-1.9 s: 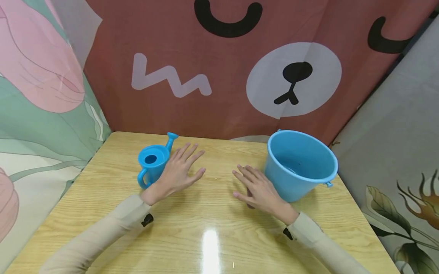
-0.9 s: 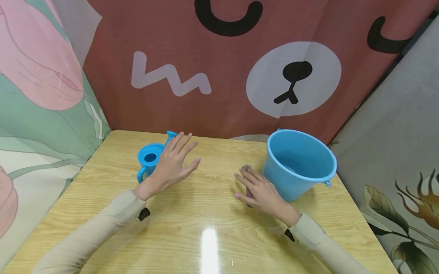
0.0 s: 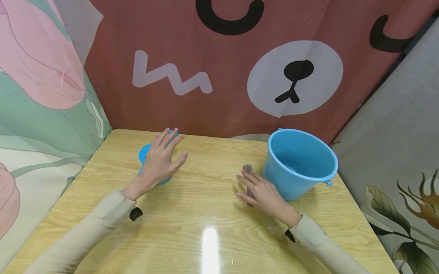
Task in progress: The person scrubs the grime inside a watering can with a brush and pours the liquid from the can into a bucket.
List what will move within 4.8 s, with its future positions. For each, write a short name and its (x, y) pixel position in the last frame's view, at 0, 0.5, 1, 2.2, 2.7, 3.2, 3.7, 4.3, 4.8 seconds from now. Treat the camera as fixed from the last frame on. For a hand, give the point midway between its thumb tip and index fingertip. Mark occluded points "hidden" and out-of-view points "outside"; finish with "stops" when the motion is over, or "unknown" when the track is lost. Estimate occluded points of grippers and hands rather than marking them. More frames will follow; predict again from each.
left hand: (186, 144) (179, 144) (175, 146) (156, 150) (152, 150) (143, 149) (138, 155) (142, 164) (143, 166)
right hand: (239, 186) (242, 185) (246, 185) (252, 191) (252, 191) (251, 192) (251, 195) stops

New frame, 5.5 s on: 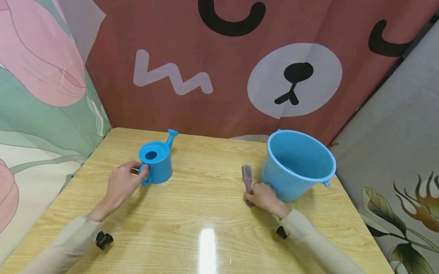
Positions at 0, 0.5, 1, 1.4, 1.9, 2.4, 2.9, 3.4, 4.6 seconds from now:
mauve scrubbing brush: (248, 184) (248, 185) (249, 183) (248, 185) (247, 182) (248, 183) (247, 182) (245, 179) (241, 175)
right hand: (251, 198) (251, 199) (252, 198) (251, 199) (251, 196) (251, 195) (251, 194) (249, 192) (249, 181)

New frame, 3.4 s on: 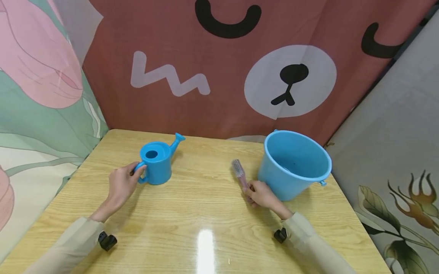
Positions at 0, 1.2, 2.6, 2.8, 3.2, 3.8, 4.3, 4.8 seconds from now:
small blue watering can: (156, 162) (163, 159) (179, 155) (182, 156) (188, 156) (195, 157) (200, 157) (203, 158)
mauve scrubbing brush: (243, 179) (239, 175) (236, 168) (236, 167) (236, 167) (234, 164) (232, 161) (230, 160)
left hand: (145, 169) (151, 164) (167, 161) (171, 161) (179, 161) (188, 160) (194, 161) (197, 163)
right hand: (247, 192) (247, 181) (244, 174) (244, 175) (244, 174) (244, 172) (243, 168) (240, 166)

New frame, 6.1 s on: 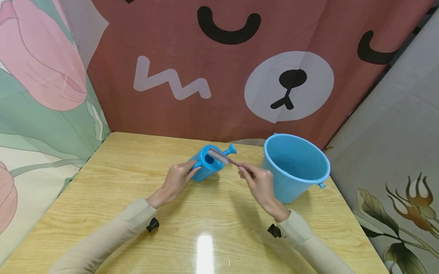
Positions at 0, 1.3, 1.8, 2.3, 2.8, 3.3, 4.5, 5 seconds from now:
mauve scrubbing brush: (230, 161) (226, 164) (224, 161) (221, 160) (221, 162) (223, 158) (220, 157) (215, 163)
right hand: (241, 166) (234, 165) (233, 159) (230, 157) (227, 160) (229, 154) (226, 153) (220, 159)

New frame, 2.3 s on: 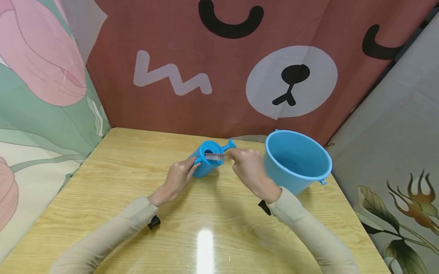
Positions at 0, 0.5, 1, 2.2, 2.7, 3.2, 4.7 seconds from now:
right hand: (231, 154) (228, 157) (230, 151) (227, 150) (221, 155) (225, 150) (220, 154)

